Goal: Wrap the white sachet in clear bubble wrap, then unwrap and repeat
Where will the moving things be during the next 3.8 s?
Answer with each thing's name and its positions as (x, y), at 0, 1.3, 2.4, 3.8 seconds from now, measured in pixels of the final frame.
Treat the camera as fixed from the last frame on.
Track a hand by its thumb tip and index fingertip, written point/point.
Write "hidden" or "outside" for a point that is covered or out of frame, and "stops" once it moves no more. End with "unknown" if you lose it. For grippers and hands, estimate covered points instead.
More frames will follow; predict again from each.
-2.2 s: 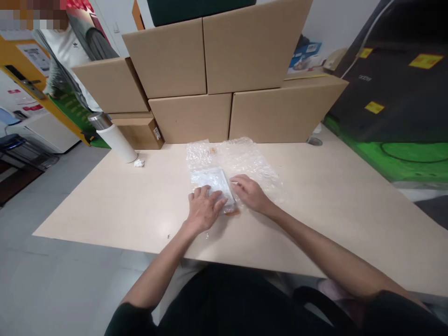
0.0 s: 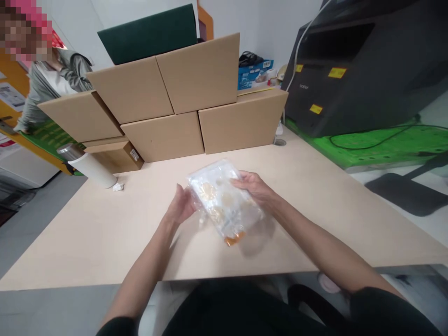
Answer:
white sachet with yellow circles: (223, 199) (214, 195) (207, 194) (186, 209)
clear bubble wrap sheet: (224, 202) (215, 200) (209, 200) (211, 195)
left hand: (185, 181)/(205, 184) (209, 218)/(200, 181) (191, 189)/(192, 193) (173, 197)/(169, 185)
right hand: (230, 184)/(229, 181) (223, 218)/(216, 183) unknown

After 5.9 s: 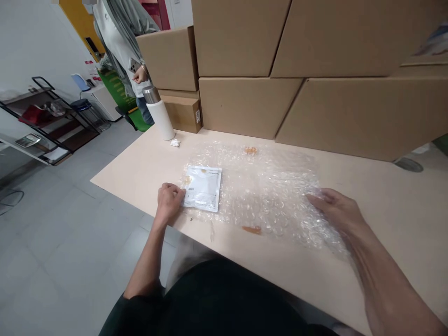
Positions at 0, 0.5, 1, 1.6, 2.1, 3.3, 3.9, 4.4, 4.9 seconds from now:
white sachet with yellow circles: hidden (198, 188) (223, 188) (236, 181) (261, 189) (307, 228) (263, 182) stops
clear bubble wrap sheet: (258, 191) (254, 187) (262, 183) (266, 178) (285, 181) (310, 224) (268, 188) stops
right hand: (308, 194)/(314, 191) (205, 203)/(202, 191) (228, 176)/(212, 186) (244, 185)/(242, 192) (271, 177)/(256, 182) (327, 183)/(318, 182) (277, 178)/(276, 165) (279, 207)/(279, 168) (277, 203)/(289, 166)

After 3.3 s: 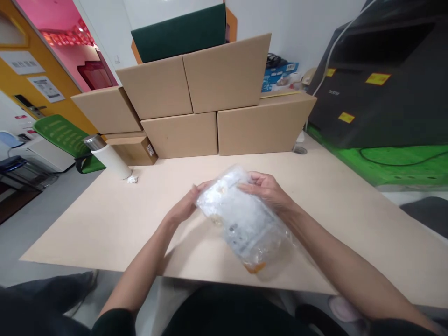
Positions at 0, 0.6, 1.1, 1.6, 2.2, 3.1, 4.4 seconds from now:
white sachet with yellow circles: (246, 224) (220, 195) (220, 195) (221, 193) (215, 190) (188, 188) (218, 203)
clear bubble wrap sheet: (242, 220) (223, 199) (223, 200) (222, 197) (221, 198) (213, 178) (218, 188)
left hand: (197, 183)/(220, 184) (212, 190)/(206, 177) (213, 215)/(207, 180) (211, 210)/(205, 179) (225, 209)/(229, 202) (180, 192)/(176, 185) (216, 230)/(213, 209)
right hand: (239, 186)/(240, 185) (226, 188)/(224, 178) (235, 213)/(227, 180) (231, 210)/(234, 176) (236, 189)/(240, 186) (263, 172)/(265, 169) (243, 187)/(251, 177)

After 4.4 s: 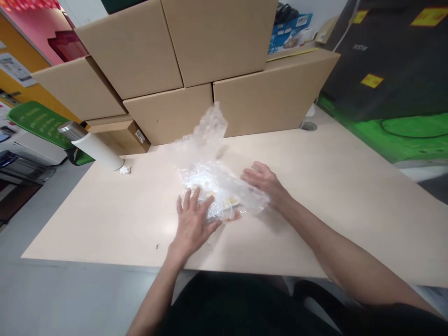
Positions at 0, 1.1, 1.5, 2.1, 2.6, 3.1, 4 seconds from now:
white sachet with yellow circles: (217, 190) (207, 187) (208, 187) (177, 208) (175, 213) (169, 214) (200, 190)
clear bubble wrap sheet: (216, 175) (215, 180) (213, 177) (214, 181) (205, 185) (204, 183) (217, 168)
left hand: (215, 219)/(212, 198) (150, 221)/(125, 212) (191, 198)/(191, 206) (159, 224)/(159, 230) (156, 229)/(155, 237) (156, 225)/(155, 234) (221, 203)/(216, 191)
right hand: (243, 173)/(252, 161) (262, 163)/(265, 164) (268, 167)/(277, 162) (270, 167)/(279, 164) (222, 191)/(220, 181) (169, 230)/(171, 216) (215, 192)/(213, 190)

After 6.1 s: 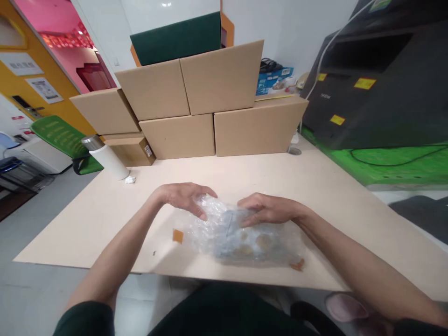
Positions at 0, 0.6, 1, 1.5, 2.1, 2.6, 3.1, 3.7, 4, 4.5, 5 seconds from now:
white sachet with yellow circles: (251, 238) (210, 200) (225, 197) (217, 191) (216, 194) (217, 195) (219, 198) (217, 197) (214, 192) (213, 193) (189, 184)
clear bubble wrap sheet: (237, 235) (212, 209) (226, 211) (217, 197) (217, 198) (218, 200) (219, 201) (218, 200) (217, 196) (216, 196) (207, 187)
right hand: (244, 227)/(244, 228) (215, 179)/(217, 180) (230, 176)/(231, 174) (225, 166)/(234, 170) (223, 189)/(234, 171) (218, 202)/(229, 174) unknown

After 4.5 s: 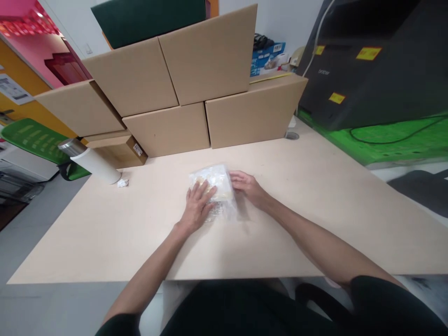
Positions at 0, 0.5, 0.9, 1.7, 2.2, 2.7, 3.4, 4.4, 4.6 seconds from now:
white sachet with yellow circles: (211, 189) (185, 183) (186, 191) (185, 192) (185, 192) (197, 206) (172, 215) (201, 196) (205, 198)
clear bubble wrap sheet: (215, 192) (204, 184) (205, 185) (208, 182) (214, 191) (217, 193) (208, 196) (216, 188) (220, 183)
left hand: (213, 203)/(215, 189) (178, 190)/(185, 181) (151, 218)/(139, 213) (172, 210)/(176, 205) (156, 221)/(157, 217) (176, 215)/(176, 225) (149, 226)/(151, 234) (195, 197)/(203, 194) (214, 201)/(213, 197)
right hand: (230, 183)/(226, 175) (227, 182)/(230, 172) (231, 178)/(236, 181) (227, 184)/(228, 179) (256, 182)/(259, 181) (257, 184)/(259, 183) (224, 189)/(220, 180) (200, 194)/(199, 203) (221, 189)/(217, 185)

